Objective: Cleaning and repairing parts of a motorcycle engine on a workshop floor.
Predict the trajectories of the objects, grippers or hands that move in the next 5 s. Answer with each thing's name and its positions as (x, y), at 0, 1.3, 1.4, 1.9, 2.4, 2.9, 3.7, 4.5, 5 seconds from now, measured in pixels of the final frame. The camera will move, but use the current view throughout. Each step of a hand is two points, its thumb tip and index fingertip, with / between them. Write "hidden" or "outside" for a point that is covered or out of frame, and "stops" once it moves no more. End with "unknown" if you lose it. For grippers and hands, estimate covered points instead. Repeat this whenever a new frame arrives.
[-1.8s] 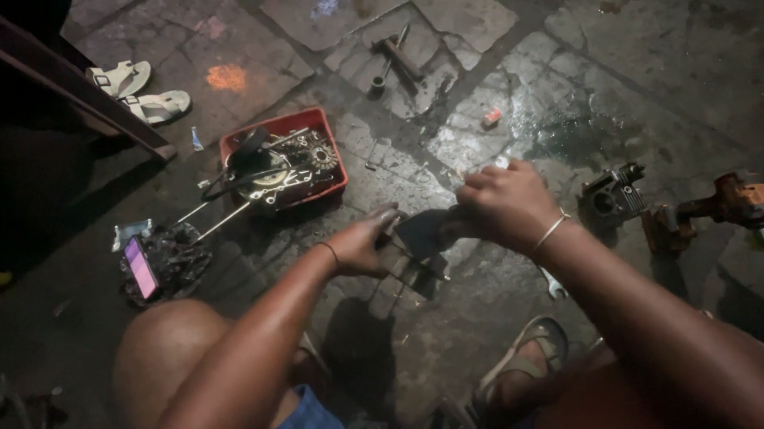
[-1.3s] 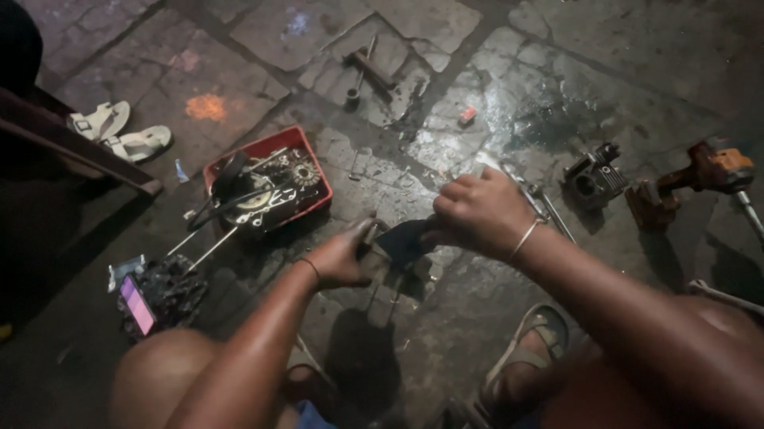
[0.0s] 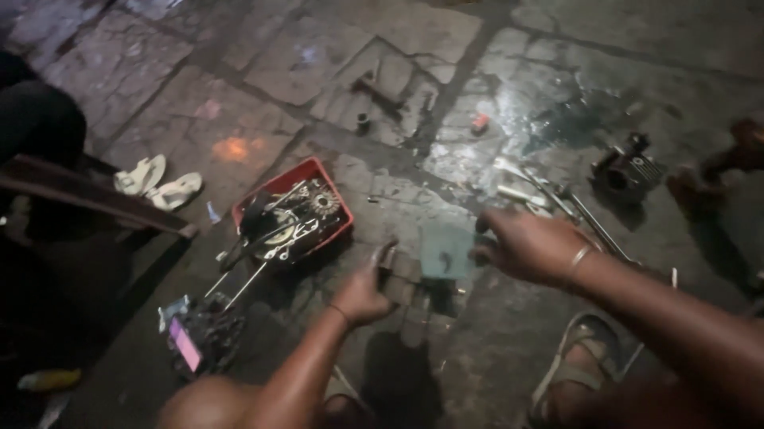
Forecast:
green-handled scraper: (456, 250) (428, 248) (429, 247) (411, 244) (418, 239) (420, 248) (592, 304) (514, 285) (514, 285)
metal engine casing: (408, 284) (403, 267) (402, 267) (408, 269) (402, 263) (400, 265) (419, 284) (374, 330) (402, 278)
small wire brush: (521, 195) (521, 195) (521, 195) (521, 195) (521, 195) (521, 195) (521, 195) (521, 195) (504, 182)
left hand: (393, 300)/(392, 243) (384, 281)/(378, 230) (386, 278)/(378, 226) (394, 281)/(386, 226) (395, 274)/(383, 215) (392, 275)/(383, 215) (410, 309)/(404, 221) (353, 329)/(344, 295) (420, 314)/(384, 242)
right hand: (475, 253)/(482, 228) (483, 275)/(440, 250) (483, 273)/(442, 251) (473, 264)/(427, 246) (481, 255)/(442, 243) (466, 268)/(438, 251) (648, 274)/(590, 259) (493, 262)/(494, 261) (505, 179)/(502, 174)

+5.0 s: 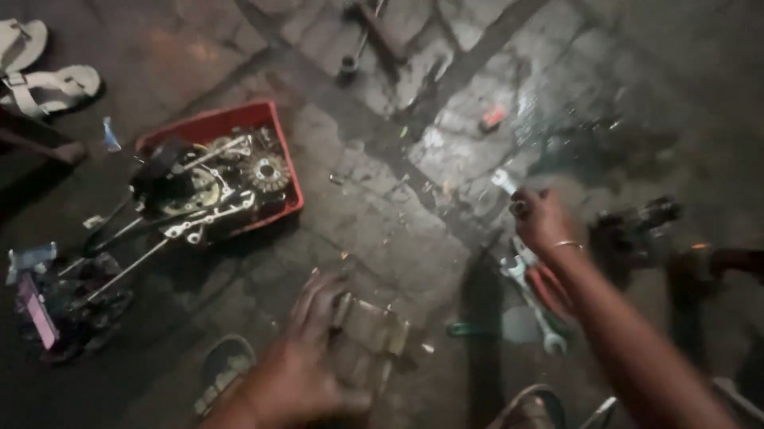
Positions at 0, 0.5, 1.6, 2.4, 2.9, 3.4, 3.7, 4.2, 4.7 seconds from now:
metal engine casing: (362, 340) (385, 330) (390, 355) (398, 356) (395, 359) (393, 363) (390, 358) (405, 360) (407, 346)
small wire brush: (521, 206) (513, 403) outside (420, 426) outside outside (434, 423) (463, 426) (473, 400)
left hand: (372, 392)/(351, 283) (385, 372)/(380, 258) (399, 396)/(388, 289) (400, 402)/(391, 288) (396, 410)/(386, 297) (400, 422)/(393, 300) (399, 409)/(391, 295) (403, 412)/(399, 299) (412, 400)/(404, 286)
right hand: (524, 205)/(522, 197) outside/(542, 395) outside outside/(431, 398) outside/(475, 419) outside outside/(453, 382) outside/(487, 386) outside/(498, 384)

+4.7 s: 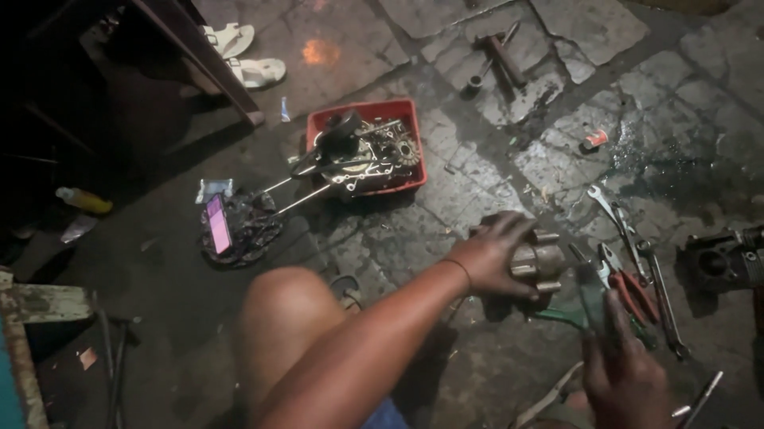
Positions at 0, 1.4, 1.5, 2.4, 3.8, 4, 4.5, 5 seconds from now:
metal engine casing: (531, 262) (511, 261) (514, 269) (507, 261) (530, 268) (530, 263) (515, 266) (510, 274)
small wire brush: (592, 296) (559, 326) (576, 325) (575, 307) (567, 286) (569, 265) (642, 292) (649, 297)
left hand: (531, 303)/(534, 218) (505, 294)/(522, 217) (508, 299)/(521, 221) (501, 295)/(512, 223) (518, 302)/(527, 216) (521, 300)/(521, 212) (509, 308)/(517, 221) (505, 309)/(521, 231)
right hand: (583, 340)/(609, 294) (564, 368)/(580, 318) (571, 360)/(592, 312) (566, 344)/(590, 300) (566, 324)/(576, 276) (569, 304)/(580, 256) (622, 325)/(635, 282) (645, 318)/(651, 287)

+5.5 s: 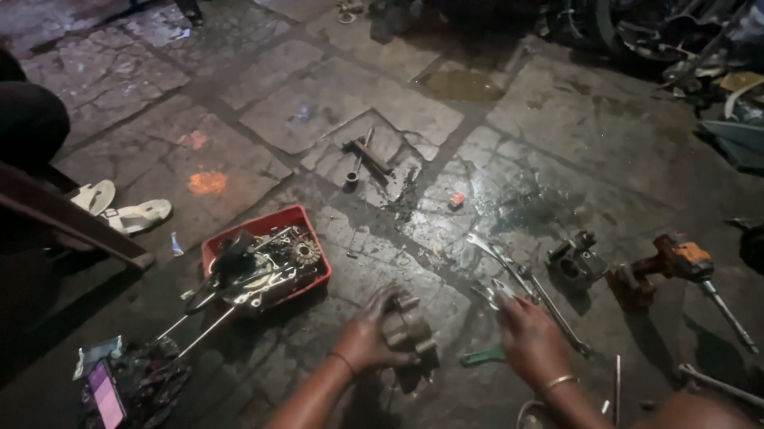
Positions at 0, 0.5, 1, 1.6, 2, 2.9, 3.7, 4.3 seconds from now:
metal engine casing: (405, 327) (418, 332) (428, 315) (427, 315) (408, 320) (415, 322) (382, 328) (396, 323)
small wire brush: (499, 298) (448, 321) (498, 284) (503, 292) (480, 287) (494, 287) (430, 322) (438, 315)
left hand: (413, 362)/(395, 285) (417, 355)/(402, 284) (435, 349)/(411, 275) (431, 351)/(410, 279) (413, 355)/(396, 281) (420, 356)/(406, 283) (363, 349)/(385, 303) (402, 359)/(381, 297)
right hand: (502, 318)/(496, 294) (471, 350)/(451, 310) (508, 301)/(507, 286) (508, 308)/(510, 286) (492, 313)/(492, 286) (502, 304)/(503, 281) (443, 343)/(444, 321) (451, 340)/(445, 311)

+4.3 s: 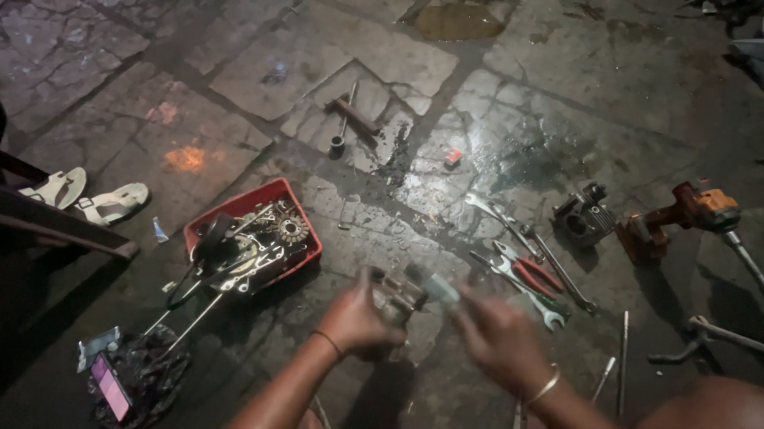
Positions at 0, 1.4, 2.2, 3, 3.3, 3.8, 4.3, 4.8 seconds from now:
metal engine casing: (394, 298) (388, 323) (388, 328) (381, 322) (386, 323) stops
small wire brush: (438, 287) (416, 326) (414, 319) (435, 324) (431, 305) (446, 298) (430, 324) (443, 305)
left hand: (402, 335)/(378, 271) (378, 377)/(365, 294) (381, 389)/(362, 285) (374, 381)/(353, 277) (379, 380)/(359, 278) (380, 374)/(364, 278) (386, 371)/(372, 280) (386, 371)/(367, 283)
right hand: (453, 313)/(446, 282) (448, 367)/(427, 319) (437, 345)/(417, 310) (462, 372)/(446, 327) (451, 346)/(437, 310) (469, 341)/(453, 301) (464, 371)/(443, 339) (469, 347)/(461, 332)

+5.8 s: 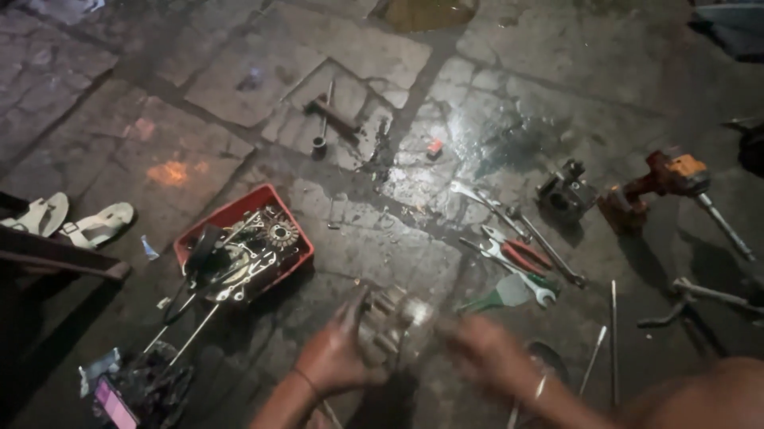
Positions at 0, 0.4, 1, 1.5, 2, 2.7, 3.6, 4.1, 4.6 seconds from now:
metal engine casing: (388, 324) (382, 327) (380, 332) (387, 335) (386, 343) (381, 342) (373, 339) (377, 337) (379, 337)
small wire brush: (421, 315) (413, 329) (447, 300) (426, 315) (445, 316) (435, 317) (464, 289) (427, 327) (451, 300)
left hand: (383, 379)/(361, 287) (377, 386)/(360, 284) (365, 396)/(352, 299) (365, 402)/(360, 305) (363, 405)/(362, 310) (366, 399)/(356, 301) (366, 394)/(351, 304) (366, 390)/(354, 303) (364, 401)/(354, 305)
right hand: (458, 358)/(438, 326) (444, 367)/(427, 332) (463, 329)/(455, 305) (449, 343)/(436, 310) (466, 341)/(467, 337) (460, 350)/(450, 327) (480, 314)/(476, 302) (448, 354)/(430, 322) (464, 322)/(453, 294)

